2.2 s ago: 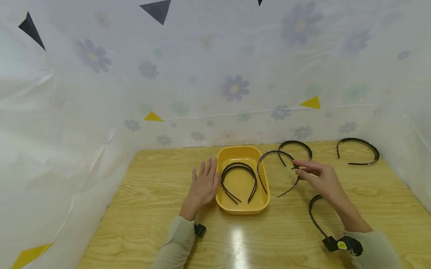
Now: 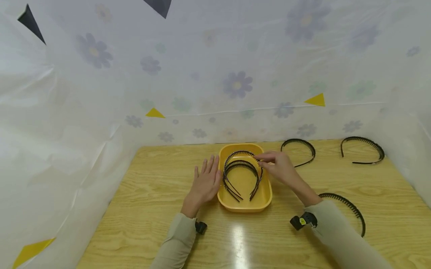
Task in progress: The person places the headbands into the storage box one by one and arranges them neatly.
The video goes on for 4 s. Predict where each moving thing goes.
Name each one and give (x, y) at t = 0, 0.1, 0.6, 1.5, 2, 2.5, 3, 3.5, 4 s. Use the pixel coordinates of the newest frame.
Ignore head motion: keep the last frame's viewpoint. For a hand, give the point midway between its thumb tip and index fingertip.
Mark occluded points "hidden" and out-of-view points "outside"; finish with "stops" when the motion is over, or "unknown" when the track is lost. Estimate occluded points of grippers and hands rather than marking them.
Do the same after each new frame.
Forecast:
right hand: (259, 160) (258, 160) (255, 163) (253, 164) (251, 164) (253, 162) (253, 163) stops

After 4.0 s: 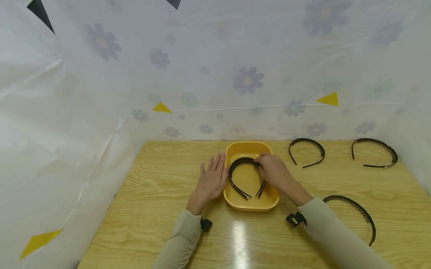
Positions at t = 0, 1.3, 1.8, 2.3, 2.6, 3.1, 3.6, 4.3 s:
black toothed headband: (348, 220) (348, 220) (348, 220) (348, 220) (348, 220) (345, 222) (343, 223) (336, 211)
right hand: (259, 164) (298, 174) (320, 184) (349, 196) (362, 205) (366, 215) (363, 217) (359, 209)

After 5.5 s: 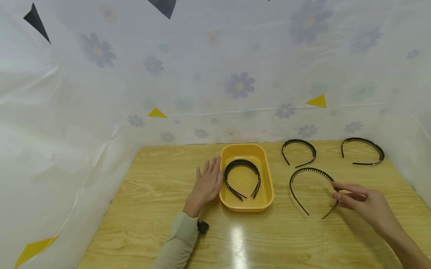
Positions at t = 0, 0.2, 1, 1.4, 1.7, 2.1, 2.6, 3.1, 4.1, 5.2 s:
black toothed headband: (315, 191) (310, 184) (293, 174) (284, 170) (277, 166) (267, 162) (256, 159) (249, 164) (243, 172) (242, 175)
right hand: (337, 190) (332, 186) (314, 174) (305, 169) (297, 164) (286, 160) (273, 157) (267, 161) (259, 166) (256, 167)

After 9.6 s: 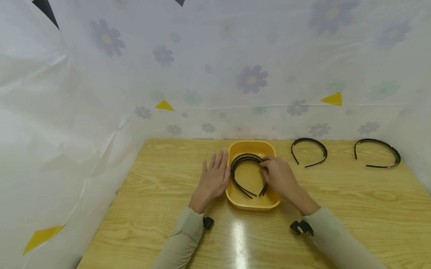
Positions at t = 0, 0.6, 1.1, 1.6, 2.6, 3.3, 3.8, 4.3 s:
right hand: (264, 168) (265, 165) (266, 172) (265, 171) (275, 158) (295, 153) (313, 150) (321, 154)

